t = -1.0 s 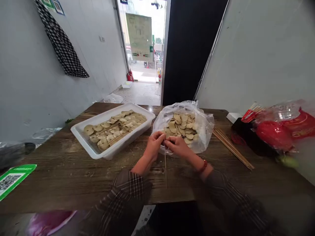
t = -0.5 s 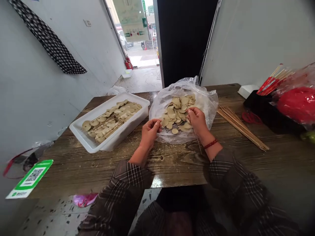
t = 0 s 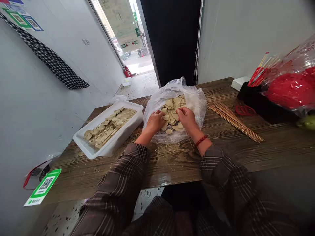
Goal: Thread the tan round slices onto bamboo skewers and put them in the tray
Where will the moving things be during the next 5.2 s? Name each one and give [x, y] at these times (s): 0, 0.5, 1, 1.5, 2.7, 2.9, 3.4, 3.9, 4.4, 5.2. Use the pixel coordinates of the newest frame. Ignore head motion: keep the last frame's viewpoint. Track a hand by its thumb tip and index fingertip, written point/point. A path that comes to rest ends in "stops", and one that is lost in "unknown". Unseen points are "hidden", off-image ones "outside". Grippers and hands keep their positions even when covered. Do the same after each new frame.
bamboo skewer: [187, 131] [186, 131] [176, 137] [172, 140] stops
tan round slice: hidden [162, 113] [154, 122] [149, 121] [148, 121] [149, 120] [151, 119] [153, 120] stops
left hand: [164, 121]/[166, 116] [161, 113]/[162, 114] [152, 120]/[150, 119] [148, 119]/[147, 120] [149, 120]/[148, 119] [149, 120]/[148, 120] [151, 121]/[150, 120] [153, 122]/[152, 121] [149, 120]/[149, 122] [153, 122]/[152, 122]

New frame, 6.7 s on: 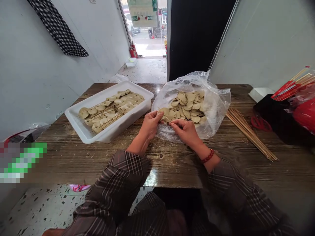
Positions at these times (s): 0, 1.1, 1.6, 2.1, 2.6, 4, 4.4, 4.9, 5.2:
bamboo skewer: [183, 135] [205, 124] [204, 123] [201, 124] [196, 126] [192, 126] [187, 126] [183, 131] [183, 132]
tan round slice: [164, 113] [197, 97] [197, 97] [194, 99] [186, 106] [183, 107] [173, 115] [168, 121] [167, 122]
tan round slice: hidden hidden hidden hidden hidden hidden [164, 115] [155, 109] [155, 109]
left hand: [167, 112]/[164, 117] [177, 115]/[179, 111] [186, 111]/[187, 113] [170, 116]/[170, 117] [172, 126]/[172, 123] unknown
right hand: [171, 124]/[169, 127] [201, 104]/[198, 106] [199, 104]/[195, 107] [196, 106]/[192, 109] [190, 111]/[188, 113] [186, 114]/[184, 117] [179, 120]/[178, 122] [175, 127]/[173, 130] [174, 128]/[173, 130]

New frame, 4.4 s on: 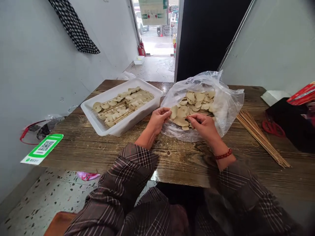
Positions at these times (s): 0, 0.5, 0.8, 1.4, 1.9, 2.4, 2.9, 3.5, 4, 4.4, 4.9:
bamboo skewer: [196, 125] [192, 129] stops
tan round slice: [183, 113] [177, 119] stops
tan round slice: [173, 112] [165, 106] [165, 106] [167, 108] [167, 108] [168, 108] [169, 109] [172, 111] [171, 111] [168, 109] [171, 110]
left hand: [174, 112]/[171, 111] [163, 106]/[161, 106] [163, 106]/[162, 106] [168, 108]/[167, 108] [166, 107]/[165, 107] [167, 107]/[166, 107] [168, 108]/[167, 108] [170, 114]/[170, 105] [174, 111]/[174, 109] [169, 107]/[169, 106] [174, 109]/[174, 108]
right hand: [189, 118]/[186, 120] [184, 125]/[181, 127] [183, 126]/[181, 128] [183, 126]/[181, 128] [183, 126]/[180, 127] [183, 126]/[180, 126] [183, 125]/[180, 126] stops

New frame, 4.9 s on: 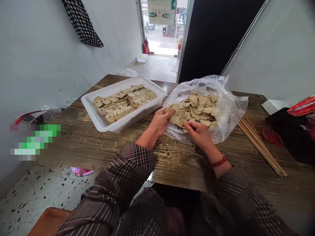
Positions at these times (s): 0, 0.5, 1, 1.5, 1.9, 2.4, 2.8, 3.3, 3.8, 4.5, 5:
bamboo skewer: [191, 132] [195, 130] [206, 124] [200, 124] [197, 132] [198, 133] [198, 133] [197, 133] stops
tan round slice: [178, 119] [184, 120] [199, 110] [190, 116] [186, 122] [187, 123] [186, 124] stops
tan round slice: [174, 110] [181, 112] [197, 102] [186, 108] [180, 119] stops
tan round slice: hidden hidden [181, 114] [173, 113] [168, 108] [170, 109] [170, 109] [170, 110] stops
left hand: [177, 110]/[177, 109] [185, 114]/[184, 114] [181, 127]/[184, 126] [174, 110]/[172, 111] [168, 110]/[167, 107] [169, 110]/[168, 108] stops
right hand: [184, 125]/[182, 129] [189, 122]/[189, 127] [203, 112]/[200, 117] [195, 118]/[195, 124] [193, 129]/[194, 135] [193, 131]/[193, 135] [193, 131]/[193, 135] [192, 130]/[192, 135] stops

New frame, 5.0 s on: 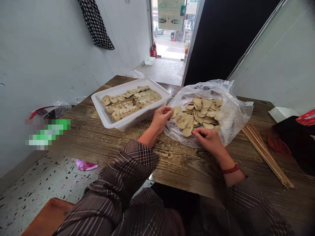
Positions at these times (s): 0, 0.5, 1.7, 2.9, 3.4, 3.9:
bamboo skewer: [197, 135] [196, 135] [195, 135] [209, 128] stops
tan round slice: [187, 125] [186, 126] [185, 124] [202, 116] stops
tan round slice: [181, 121] [181, 122] [180, 119] [201, 107] stops
tan round slice: [176, 112] [177, 113] [176, 112] [200, 100] stops
left hand: [175, 112]/[173, 111] [176, 113]/[174, 111] [179, 112]/[179, 112] [184, 127]/[187, 125] [185, 119]/[185, 120] [184, 114]/[185, 113]
right hand: [193, 132]/[192, 136] [192, 132]/[191, 137] [191, 132]/[190, 135] [208, 121]/[204, 124] stops

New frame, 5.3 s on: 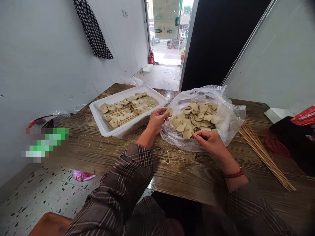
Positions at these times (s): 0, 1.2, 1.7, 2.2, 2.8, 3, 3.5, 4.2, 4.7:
small tan round slice: [169, 112] [173, 115] [172, 116] [173, 115] [172, 115] [173, 116] [173, 115] [176, 111] [175, 112]

